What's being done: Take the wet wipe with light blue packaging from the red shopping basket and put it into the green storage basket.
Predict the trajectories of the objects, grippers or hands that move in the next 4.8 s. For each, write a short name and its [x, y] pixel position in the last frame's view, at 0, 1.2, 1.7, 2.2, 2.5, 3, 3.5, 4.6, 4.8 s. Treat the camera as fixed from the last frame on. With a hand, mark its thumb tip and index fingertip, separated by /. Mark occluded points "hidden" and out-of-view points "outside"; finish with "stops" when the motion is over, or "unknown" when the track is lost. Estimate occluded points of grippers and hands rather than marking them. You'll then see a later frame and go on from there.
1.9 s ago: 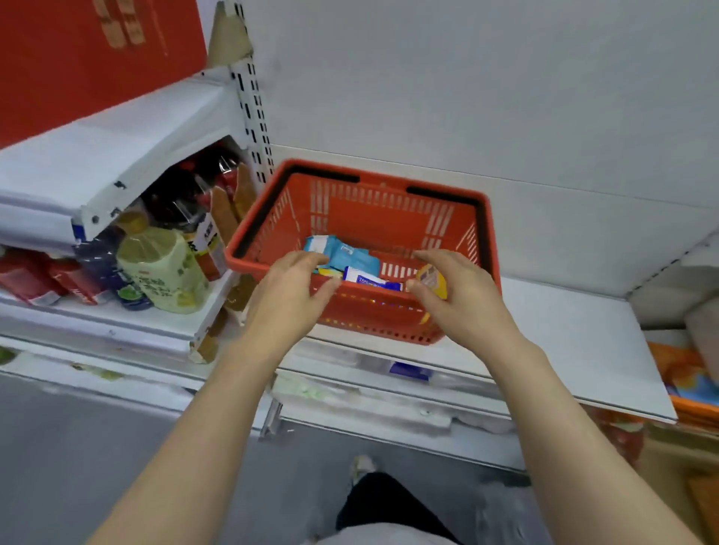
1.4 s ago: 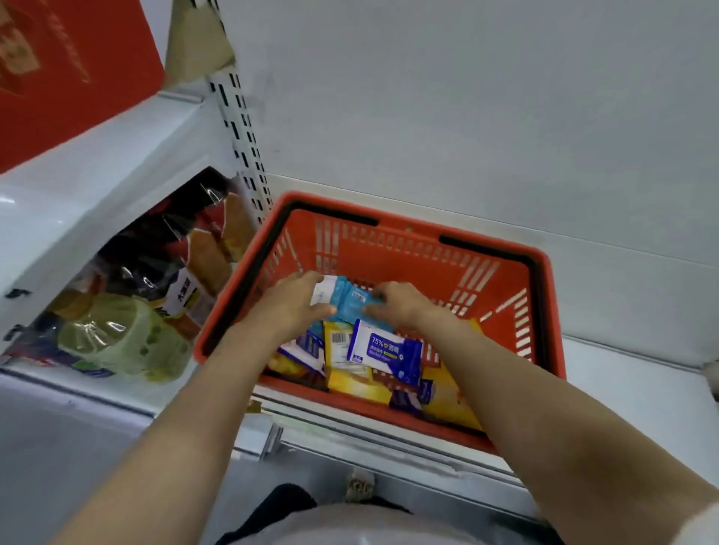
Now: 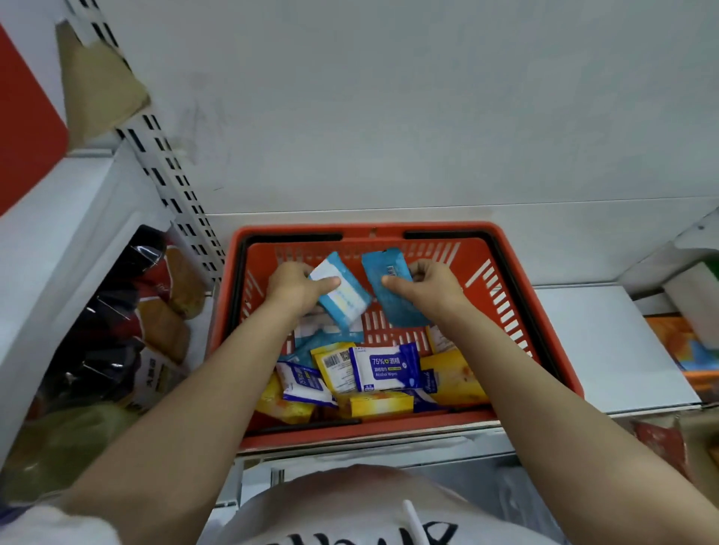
light blue wet wipe pack: [340, 290] outside outside outside outside outside outside outside outside
light blue wet wipe pack: [393, 287] outside outside outside outside outside outside outside outside
left hand: [338, 281]/[325, 283] outside outside outside outside outside outside outside outside
right hand: [382, 277]/[395, 279] outside outside outside outside outside outside outside outside

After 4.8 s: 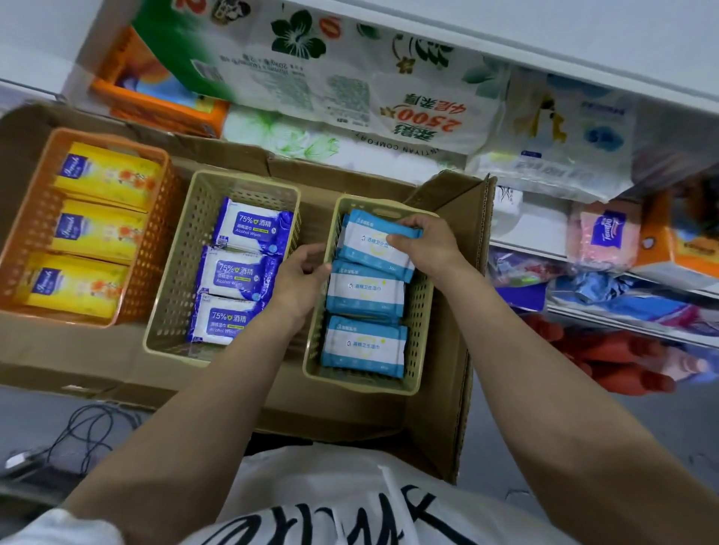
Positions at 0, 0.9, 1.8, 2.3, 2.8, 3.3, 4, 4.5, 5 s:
left hand: [327, 263]/[325, 245] [328, 257]/[316, 238] outside outside outside outside outside outside outside
right hand: [385, 236]/[394, 227] [372, 241]/[385, 216] outside outside outside outside outside outside outside

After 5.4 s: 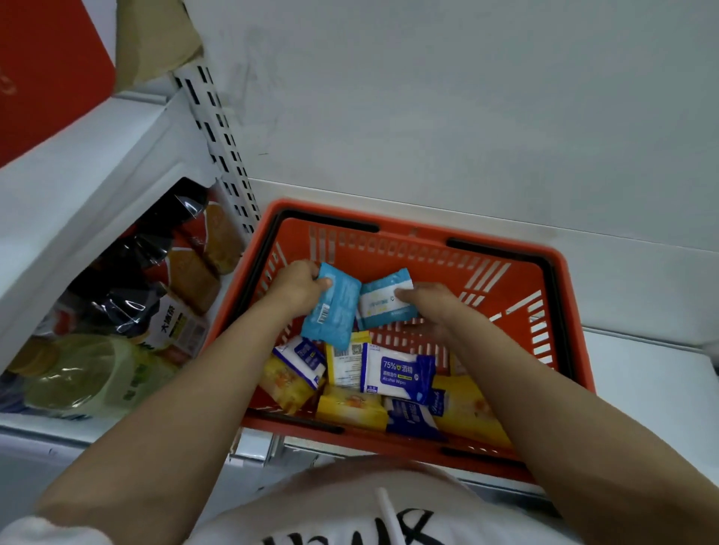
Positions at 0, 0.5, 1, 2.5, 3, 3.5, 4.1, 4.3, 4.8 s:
light blue wet wipe pack: [385, 299] [441, 276] [648, 362] outside outside outside outside outside outside
light blue wet wipe pack: [333, 306] [378, 273] [521, 359] outside outside outside outside outside outside
left hand: [328, 278]/[324, 280] [368, 242]/[373, 250] [486, 307]/[503, 284] outside outside outside outside outside outside
right hand: [396, 292]/[399, 292] [435, 270]/[449, 267] [648, 350]/[644, 338] outside outside outside outside outside outside

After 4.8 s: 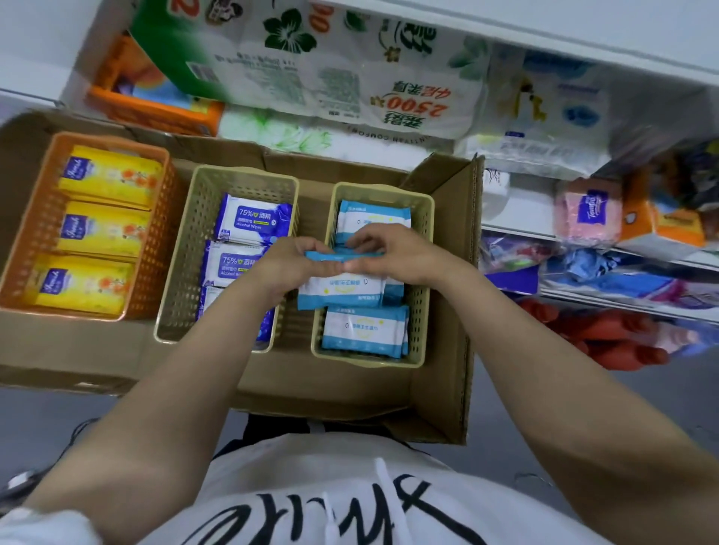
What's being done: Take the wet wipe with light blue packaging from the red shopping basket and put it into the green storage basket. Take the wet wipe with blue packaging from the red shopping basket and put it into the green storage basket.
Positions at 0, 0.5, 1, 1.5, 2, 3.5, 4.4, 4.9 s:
light blue wet wipe pack: [340, 283] [365, 235] [368, 251] [367, 272] [362, 272] [374, 276] stops
left hand: [345, 268]/[335, 261] [324, 230]/[308, 220] [347, 239]/[352, 226] [327, 257]/[324, 235] [325, 256]/[323, 233] outside outside outside
right hand: [344, 268]/[348, 250] [378, 243]/[382, 237] [368, 246]/[367, 218] [374, 261]/[374, 248] [373, 263]/[379, 246] outside outside outside

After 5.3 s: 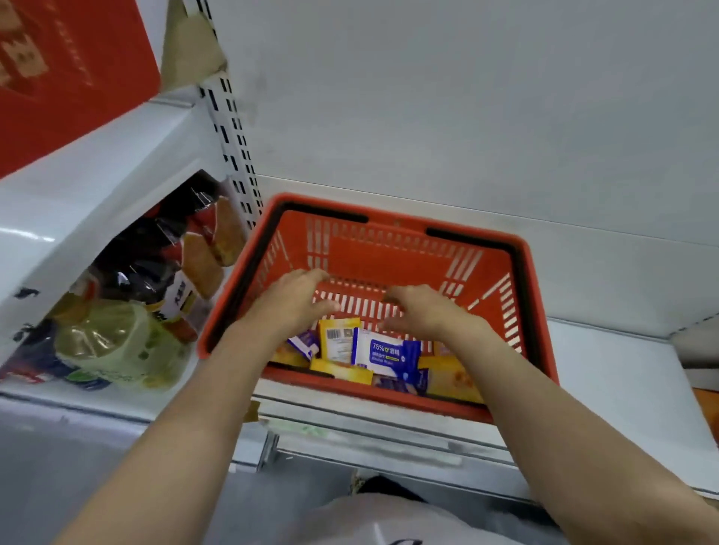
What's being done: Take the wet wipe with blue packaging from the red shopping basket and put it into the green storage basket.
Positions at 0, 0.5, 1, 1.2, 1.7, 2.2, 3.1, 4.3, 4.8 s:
dark blue and white alcohol wipe pack: [385, 354] [401, 330] [411, 316] [408, 310] [431, 274] [574, 404] outside outside outside
dark blue and white alcohol wipe pack: [303, 343] [303, 343] [310, 356] [310, 341] [352, 263] [499, 331] outside outside outside
left hand: [338, 303]/[326, 275] [352, 317]/[337, 307] [318, 351]/[309, 334] [327, 325]/[310, 312] [348, 254]/[349, 247] [504, 324]/[501, 309] outside outside outside
right hand: [379, 325]/[384, 299] [391, 331]/[400, 324] [398, 309]/[408, 299] [398, 297]/[414, 263] [431, 264]/[444, 261] [596, 395]/[586, 381] outside outside outside

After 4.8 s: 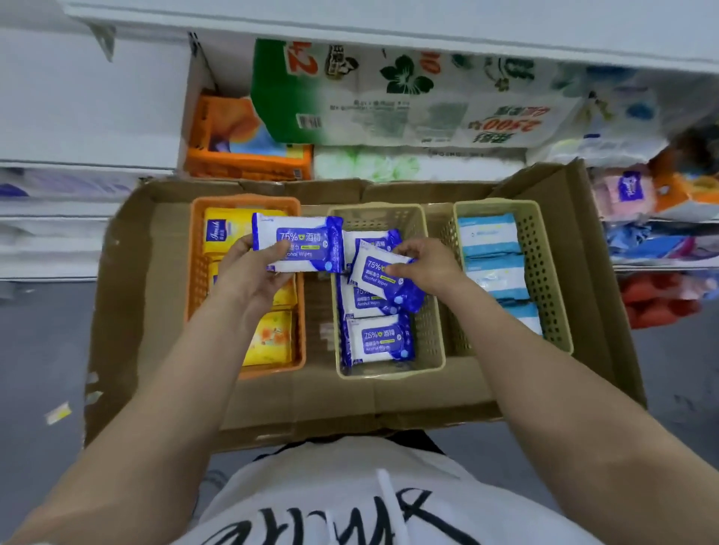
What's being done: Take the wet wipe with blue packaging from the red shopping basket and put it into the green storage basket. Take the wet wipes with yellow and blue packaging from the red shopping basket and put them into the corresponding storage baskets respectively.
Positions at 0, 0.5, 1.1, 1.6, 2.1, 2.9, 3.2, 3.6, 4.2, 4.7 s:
dark blue and white alcohol wipe pack: [386, 276] [370, 251] [374, 246] [374, 246] [374, 246] [374, 246] [374, 246] [374, 246] hidden hidden
dark blue and white alcohol wipe pack: [298, 243] [298, 259] [342, 260] [382, 267] [375, 293] [377, 295] [377, 295] hidden hidden hidden
left hand: [291, 242]/[275, 234] [287, 258]/[270, 255] [332, 257]/[318, 252] [339, 266]/[327, 251] [337, 267]/[332, 253] [328, 264]/[313, 254] [236, 250]/[219, 226] outside outside outside
right hand: [384, 271]/[393, 255] [369, 246]/[371, 232] [359, 215]/[357, 212] [385, 260]/[383, 246] [376, 280]/[378, 270] [366, 269]/[371, 244] [329, 209]/[331, 177] outside outside outside

